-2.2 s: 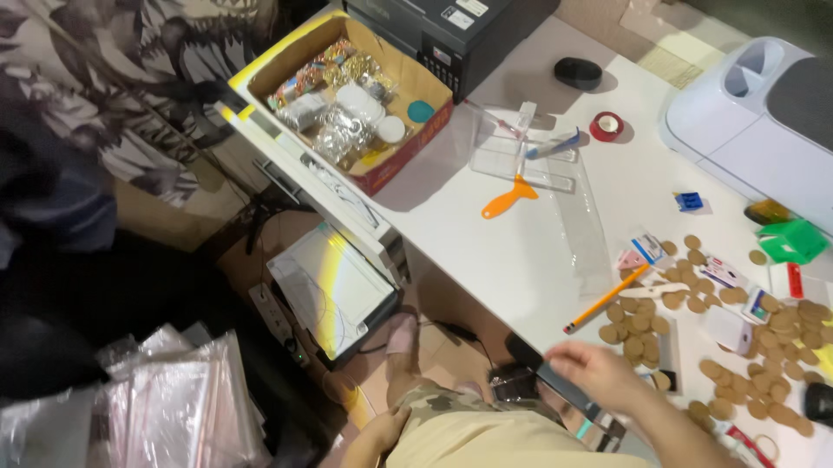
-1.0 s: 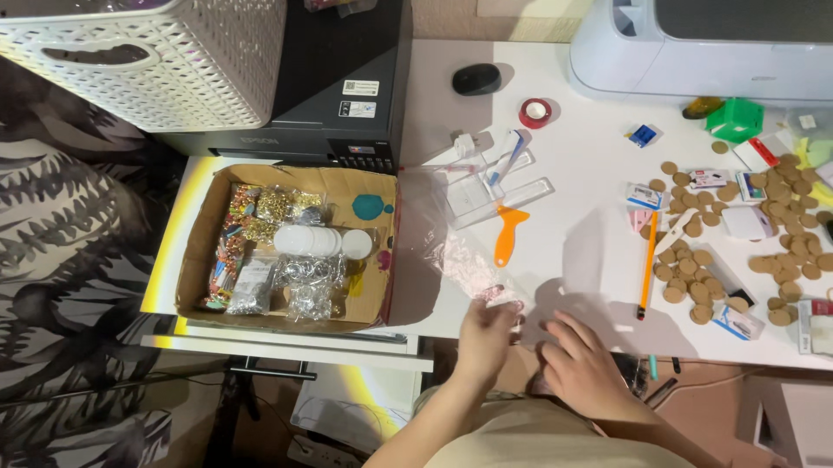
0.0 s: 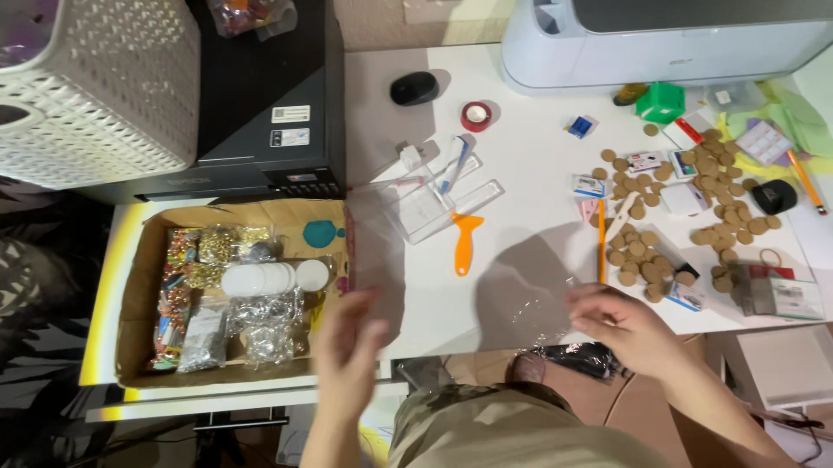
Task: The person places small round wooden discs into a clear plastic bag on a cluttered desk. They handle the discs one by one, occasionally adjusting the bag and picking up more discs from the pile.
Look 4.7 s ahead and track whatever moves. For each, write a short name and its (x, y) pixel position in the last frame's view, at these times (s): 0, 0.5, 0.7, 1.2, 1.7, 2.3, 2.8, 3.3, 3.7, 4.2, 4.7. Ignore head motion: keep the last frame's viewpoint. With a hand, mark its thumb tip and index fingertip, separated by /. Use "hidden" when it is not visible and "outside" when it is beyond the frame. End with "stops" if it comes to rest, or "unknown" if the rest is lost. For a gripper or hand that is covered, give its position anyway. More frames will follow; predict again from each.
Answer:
clear plastic bag: (540, 319) (577, 336) (555, 298) (571, 281) (603, 297) (620, 295) (577, 287) (553, 293) (547, 295) (529, 298) (472, 285)
round wooden disc: hidden hidden hidden (654, 253) (678, 245) (632, 245) (579, 340) (572, 352) (550, 357) hidden hidden
round wooden disc: hidden hidden hidden hidden hidden hidden hidden (642, 268) (583, 251) (526, 244) (476, 228)
left hand: (380, 323)/(368, 296) (561, 342)/(570, 314) (544, 308)/(535, 286) (562, 269)/(553, 264) (597, 276)/(579, 266) (607, 289)/(586, 264) (556, 264)/(553, 254) (556, 276)/(542, 267) (548, 285)/(532, 273) (530, 291)/(513, 277) (484, 290)/(466, 270)
right hand: (578, 325)/(568, 318) (608, 302)/(592, 296) (658, 270)/(653, 257) (655, 279)/(648, 257) (685, 254)/(683, 246) (634, 242)/(628, 243) (660, 259)/(648, 251) (644, 272)/(644, 263) (591, 251)/(592, 243) (537, 237)/(534, 236) (480, 219)/(469, 223)

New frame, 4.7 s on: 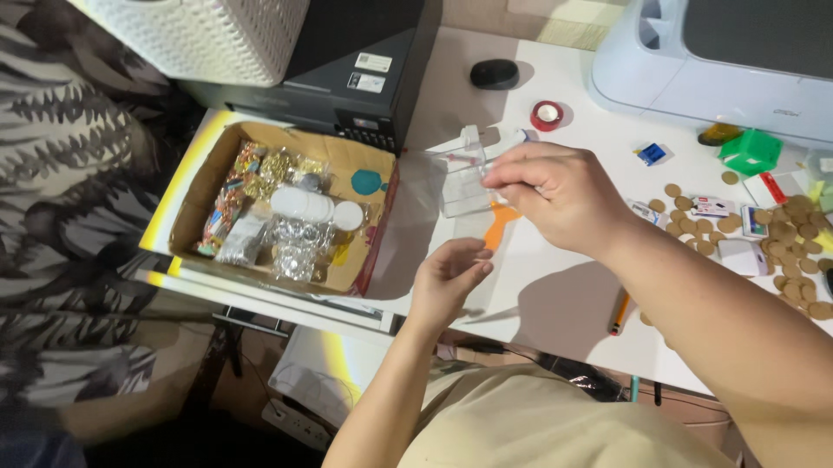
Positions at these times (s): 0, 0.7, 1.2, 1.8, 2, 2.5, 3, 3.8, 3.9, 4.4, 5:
clear plastic bag: (479, 247) (514, 270) (584, 367) (595, 382) (588, 366) (590, 316) (616, 312) (593, 304) (601, 308) (608, 312) (601, 279)
round wooden disc: (496, 190) (504, 316) hidden hidden hidden hidden hidden hidden hidden hidden hidden
round wooden disc: hidden hidden hidden (643, 294) (642, 275) (655, 284) hidden hidden hidden hidden hidden
round wooden disc: hidden hidden hidden hidden hidden hidden hidden (654, 295) (653, 287) (684, 278) hidden
left hand: (492, 266)/(482, 244) (486, 257)/(482, 244) (597, 382)/(590, 366) (617, 411)/(599, 388) (604, 388)/(586, 365) (603, 350)/(589, 326) (623, 333)/(612, 317) (617, 342)/(596, 322) (623, 345)/(601, 326) (626, 344)/(614, 329) (615, 322)/(602, 306)
right hand: (502, 183)/(491, 183) (645, 364)/(674, 342) (698, 353)/(694, 339) (641, 309)/(641, 304) (666, 293)/(656, 293) (674, 276)/(663, 268) (750, 269)/(730, 260) (664, 308)/(661, 303) (680, 310)/(676, 302) (697, 271)/(682, 268) (700, 226)/(679, 216)

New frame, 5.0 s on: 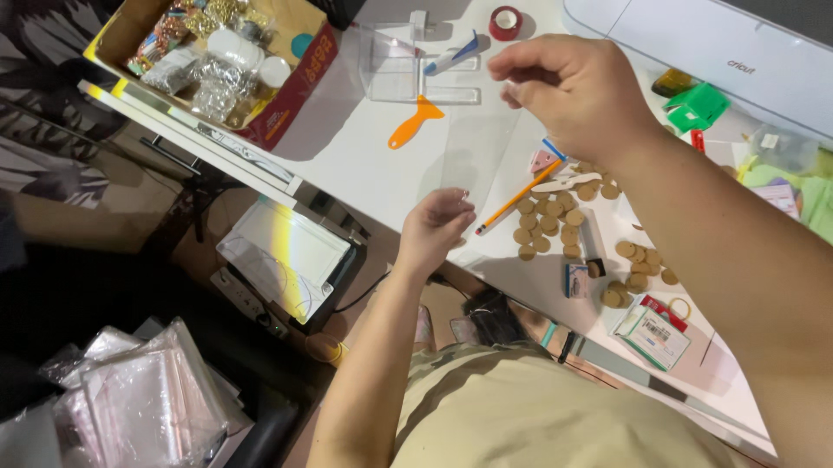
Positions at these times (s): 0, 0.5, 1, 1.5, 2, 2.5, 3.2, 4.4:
clear plastic bag: (471, 169) (435, 216) (469, 209) (476, 194) (465, 191) (463, 174) (490, 172) (459, 169)
round wooden disc: hidden (581, 210) (507, 141) (469, 224) hidden hidden hidden hidden
round wooden disc: hidden hidden hidden hidden (548, 222) (546, 197) (484, 212) hidden
left hand: (471, 212)/(468, 198) (462, 252)/(451, 241) (477, 256)/(465, 240) (481, 250)/(469, 234) (478, 241)/(468, 221) (476, 218)/(466, 201) (487, 222)/(480, 212) (477, 210)/(467, 189)
right hand: (515, 86)/(494, 68) (579, 216)/(576, 205) (516, 142)/(524, 134) (501, 120)/(488, 119) (550, 233)/(548, 212) (549, 207)/(556, 207) (527, 91)/(508, 84) (553, 210)/(555, 205)

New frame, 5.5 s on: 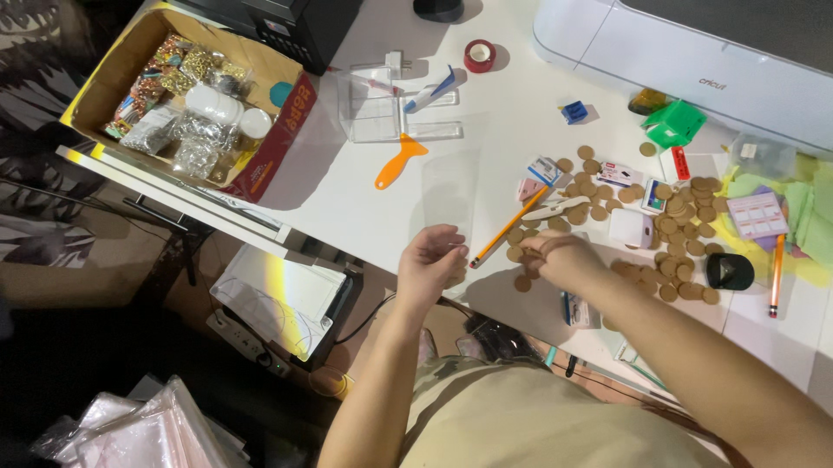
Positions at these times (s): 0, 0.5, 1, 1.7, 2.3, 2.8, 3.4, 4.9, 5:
clear plastic bag: (449, 202) (420, 217) (411, 275) (423, 297) (426, 296) (444, 303) (453, 307) (470, 232) (479, 225)
round wooden disc: hidden (535, 270) (535, 269) (500, 254) (424, 248) hidden hidden hidden hidden
small stack of wooden discs: hidden hidden hidden hidden hidden hidden hidden (676, 185) (657, 165)
left hand: (468, 250)/(458, 229) (453, 261)/(439, 241) (441, 325)/(427, 305) (432, 347)/(422, 330) (442, 345)/(432, 321) (453, 384)/(464, 302) (478, 349)/(465, 308) (492, 267)/(478, 250) (498, 261)/(487, 246)
right hand: (534, 260)/(523, 248) (537, 278)/(530, 263) (538, 280)/(534, 259) (504, 267)/(500, 251) (438, 249)/(424, 252) (471, 277)/(459, 280) (487, 300)/(474, 297) (681, 184)/(682, 175) (663, 171)/(659, 151)

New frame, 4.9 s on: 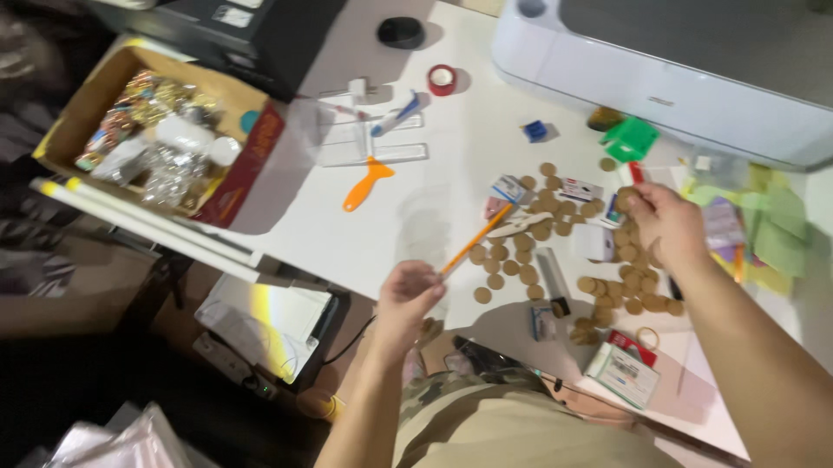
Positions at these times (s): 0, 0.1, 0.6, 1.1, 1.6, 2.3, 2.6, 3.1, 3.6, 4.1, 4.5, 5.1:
clear plastic bag: (423, 254) (430, 246) (448, 235) (375, 251) (367, 264) (350, 279) (352, 274) (355, 272) (366, 263) (306, 295) (247, 370) (323, 361)
small stack of wooden discs: (627, 199) (598, 183) (442, 241) (412, 303) hidden hidden hidden hidden hidden hidden hidden hidden
small stack of wooden discs: hidden hidden hidden hidden hidden hidden hidden hidden (527, 254) (528, 257) (520, 244) (396, 327)
left hand: (445, 287)/(431, 271) (450, 281)/(439, 267) (456, 285)/(445, 265) (385, 262)/(386, 247) (384, 285)/(363, 266) (386, 300)/(356, 285) (392, 295)/(362, 281) (394, 294)/(374, 281) (406, 286)/(391, 271) (324, 311)/(321, 302) (276, 383)/(282, 365) (355, 399)/(340, 396)
right hand: (631, 199)/(633, 190) (603, 189)/(600, 170) (446, 218)/(433, 200) (501, 258)/(498, 244) (498, 266)/(499, 257) (526, 250)/(527, 245) (529, 261)/(524, 246) (545, 254)/(533, 240) (532, 274)/(523, 254) (531, 271)/(523, 257) (519, 255)/(512, 236) (402, 345)/(389, 325)

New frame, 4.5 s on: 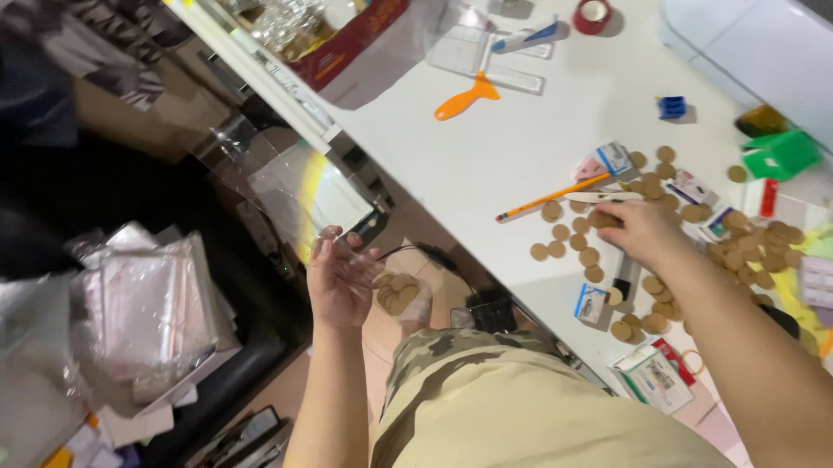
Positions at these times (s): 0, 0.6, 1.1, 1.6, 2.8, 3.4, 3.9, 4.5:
clear plastic bag: (306, 221) (379, 239) (335, 258) (240, 250) hidden (309, 270) (322, 270) (369, 247)
small stack of wooden discs: (603, 220) (482, 220) (295, 248) hidden hidden hidden hidden hidden
round wooden disc: hidden hidden hidden hidden (372, 227) (369, 224) (373, 226) (347, 218)
left hand: (327, 244)/(337, 232) (395, 286)/(383, 277) (368, 313)/(360, 294) (299, 309)/(303, 287) unknown
right hand: (597, 229)/(597, 209) (478, 242)/(476, 215) (302, 237)/(300, 240) (162, 213)/(131, 205) (368, 226)/(376, 235) (371, 222)/(374, 231) (370, 224)/(374, 230) (354, 219)/(349, 215)

